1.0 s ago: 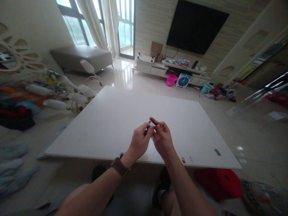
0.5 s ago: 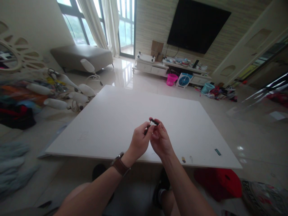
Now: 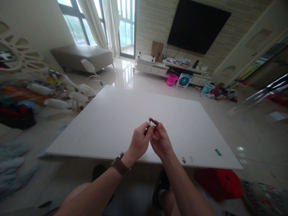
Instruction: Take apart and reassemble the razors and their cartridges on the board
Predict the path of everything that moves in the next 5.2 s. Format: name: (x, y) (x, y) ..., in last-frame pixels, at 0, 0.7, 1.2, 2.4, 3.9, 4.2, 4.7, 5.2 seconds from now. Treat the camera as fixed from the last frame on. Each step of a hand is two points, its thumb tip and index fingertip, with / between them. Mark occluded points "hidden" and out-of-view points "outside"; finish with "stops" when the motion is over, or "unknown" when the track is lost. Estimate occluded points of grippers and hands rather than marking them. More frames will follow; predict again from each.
black and silver razor handle: (147, 128) (147, 129) (147, 129) (148, 130) (149, 129) (150, 131) (152, 132) (150, 134)
right hand: (159, 124)/(155, 122) (159, 125)/(156, 123) (159, 125)/(156, 124) (159, 128)/(159, 123) (156, 124)/(154, 121) (161, 124)/(157, 120) (168, 123)/(160, 118) (171, 123)/(163, 117)

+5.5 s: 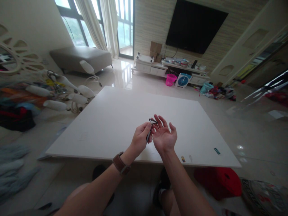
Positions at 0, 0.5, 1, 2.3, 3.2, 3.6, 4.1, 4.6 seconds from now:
black and silver razor handle: (149, 134) (149, 133) (149, 132) (144, 127) stops
razor cartridge: (153, 121) (155, 121) (153, 120) (146, 117) (147, 119) stops
left hand: (153, 122)/(155, 130) (153, 123)/(154, 131) (152, 122)/(153, 130) (154, 127)/(150, 124) (155, 130)/(151, 125) stops
right hand: (169, 122)/(161, 117) (169, 122)/(161, 117) (170, 122)/(161, 117) (177, 122)/(166, 111) (175, 121)/(164, 111) stops

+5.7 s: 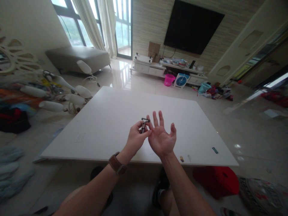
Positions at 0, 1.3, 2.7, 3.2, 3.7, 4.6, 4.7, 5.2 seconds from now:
razor cartridge: (146, 119) (146, 119) (145, 119) (145, 120) (140, 117) (150, 126) stops
left hand: (153, 130)/(150, 125) (153, 131)/(150, 125) (153, 131)/(149, 126) (153, 129)/(149, 125) (141, 119)/(143, 123) (152, 130)/(152, 134) (152, 129)/(152, 134) (150, 128)/(150, 133)
right hand: (173, 121)/(161, 111) (172, 121)/(161, 111) (173, 122)/(162, 111) (171, 121)/(160, 111) (152, 139)/(152, 137) (151, 126)/(151, 127) stops

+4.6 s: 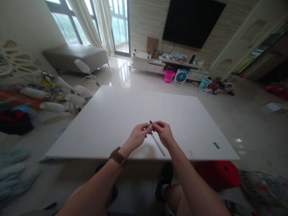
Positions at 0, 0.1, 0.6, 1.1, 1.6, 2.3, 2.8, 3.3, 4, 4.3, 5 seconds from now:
black and silver razor handle: (145, 128) (146, 128) (145, 128) (144, 127) (144, 127) (144, 127) (144, 127) (145, 127) (144, 135) stops
right hand: (153, 124)/(152, 125) (153, 123)/(152, 124) (151, 123)/(151, 125) (151, 124)/(150, 124) (152, 123)/(152, 124) (152, 123)/(152, 124) (152, 123)/(151, 124) (152, 124)/(151, 124) (150, 126)/(152, 120) stops

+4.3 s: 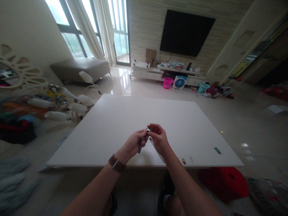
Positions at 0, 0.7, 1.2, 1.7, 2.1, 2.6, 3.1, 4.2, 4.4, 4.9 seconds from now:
black and silver razor handle: (142, 142) (141, 141) (142, 136) (132, 130) (120, 137) (120, 139) stops
razor cartridge: (149, 128) (150, 130) (152, 129) (157, 131) (157, 129) (153, 129) (147, 134) (139, 133) (139, 131) (143, 132)
white toothbrush: (157, 151) (157, 151) (157, 151) (157, 151) (157, 151) (157, 151) hidden (152, 137) (152, 134) (152, 136)
left hand: (148, 132)/(149, 133) (149, 131)/(147, 137) (149, 130)/(148, 137) (134, 131)/(136, 133) (121, 141)/(120, 139) (127, 130)/(126, 131) (150, 134)/(148, 133) (140, 132)/(140, 129) (142, 132)/(140, 130) (144, 135)/(143, 132)
right hand: (148, 134)/(152, 125) (148, 134)/(151, 127) (151, 134)/(154, 126) (155, 128)/(157, 127) (155, 129)/(157, 126) (152, 134)/(153, 123) (147, 139)/(146, 127) (153, 138)/(150, 138) (152, 132)/(150, 136) (151, 135)/(151, 139)

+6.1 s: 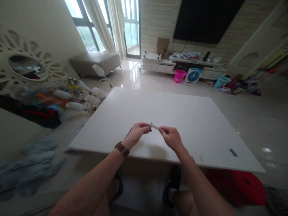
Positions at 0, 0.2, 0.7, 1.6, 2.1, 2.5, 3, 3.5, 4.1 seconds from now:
white toothbrush: (161, 130) (166, 126) (162, 129) (161, 130) (165, 126) (164, 129) (161, 130) (164, 128) (167, 126)

